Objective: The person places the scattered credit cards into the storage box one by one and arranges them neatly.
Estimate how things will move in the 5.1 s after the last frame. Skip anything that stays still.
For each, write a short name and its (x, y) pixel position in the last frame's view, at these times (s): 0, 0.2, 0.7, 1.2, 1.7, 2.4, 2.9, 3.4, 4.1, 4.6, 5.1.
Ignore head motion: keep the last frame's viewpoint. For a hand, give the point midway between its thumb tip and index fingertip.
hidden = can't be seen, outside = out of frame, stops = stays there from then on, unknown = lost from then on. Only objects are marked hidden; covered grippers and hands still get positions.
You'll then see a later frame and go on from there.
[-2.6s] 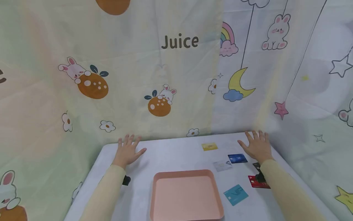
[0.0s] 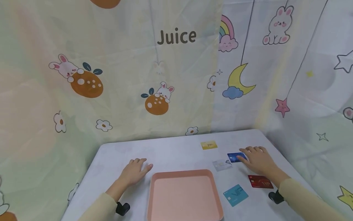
teal VIP card: (236, 195) (236, 195) (236, 195) (236, 195) (235, 195) (235, 191) (235, 188) (233, 186) (223, 178) (208, 183) (188, 191)
left hand: (150, 163) (150, 166) (151, 171) (151, 176) (154, 179) stops
right hand: (242, 157) (240, 159) (233, 173) (234, 189) (238, 197) (238, 193) (239, 184) (240, 180) (232, 176) (217, 180) (197, 188)

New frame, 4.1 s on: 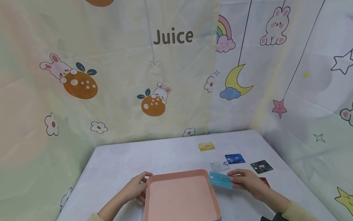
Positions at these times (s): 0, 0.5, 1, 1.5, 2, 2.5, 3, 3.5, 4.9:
teal VIP card: (221, 180) (206, 186) (185, 195) (182, 199) (177, 208) (171, 214) (167, 216) stops
right hand: (230, 178) (215, 183) (195, 191) (191, 196) (186, 202) (180, 208) (177, 212) stops

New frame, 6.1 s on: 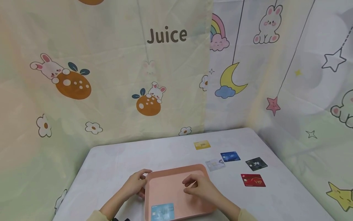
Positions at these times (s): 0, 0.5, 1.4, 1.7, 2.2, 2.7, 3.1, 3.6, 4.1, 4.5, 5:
right hand: (184, 189) (199, 181) (217, 177) (228, 176) (252, 176) (260, 179) (262, 181) (264, 182) (266, 181) (266, 182) (263, 184)

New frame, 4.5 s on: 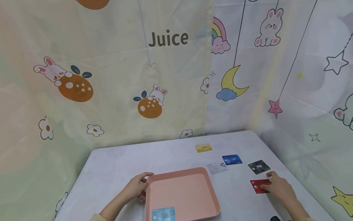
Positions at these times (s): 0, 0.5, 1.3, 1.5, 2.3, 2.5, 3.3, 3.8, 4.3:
red VIP card: (261, 186) (260, 186) (258, 187) (256, 188) (250, 185) (249, 183) (237, 179) (232, 178) (224, 179)
right hand: (269, 185) (266, 187) (266, 186) (265, 186) (261, 183) (261, 182) (248, 175) (243, 174) (235, 175)

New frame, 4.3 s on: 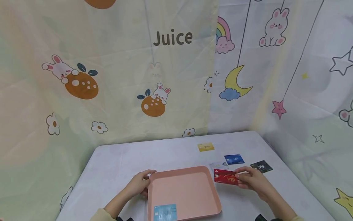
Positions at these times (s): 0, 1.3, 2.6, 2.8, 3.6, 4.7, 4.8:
red VIP card: (226, 177) (209, 179) (195, 185) (193, 186) (183, 190) (172, 193) (170, 193)
right hand: (237, 174) (220, 176) (206, 181) (203, 181) (192, 185) (181, 188) (179, 189)

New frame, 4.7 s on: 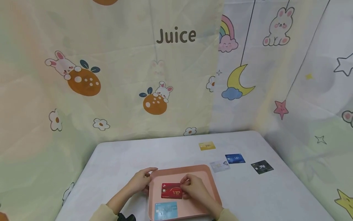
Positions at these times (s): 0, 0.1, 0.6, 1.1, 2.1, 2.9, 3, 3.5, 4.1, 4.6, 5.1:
red VIP card: (173, 191) (172, 191) (167, 193) (166, 195) stops
right hand: (182, 187) (180, 187) (177, 188) (176, 191) (175, 190) (179, 186) (180, 184) (187, 173) (192, 167) (200, 163) (209, 162)

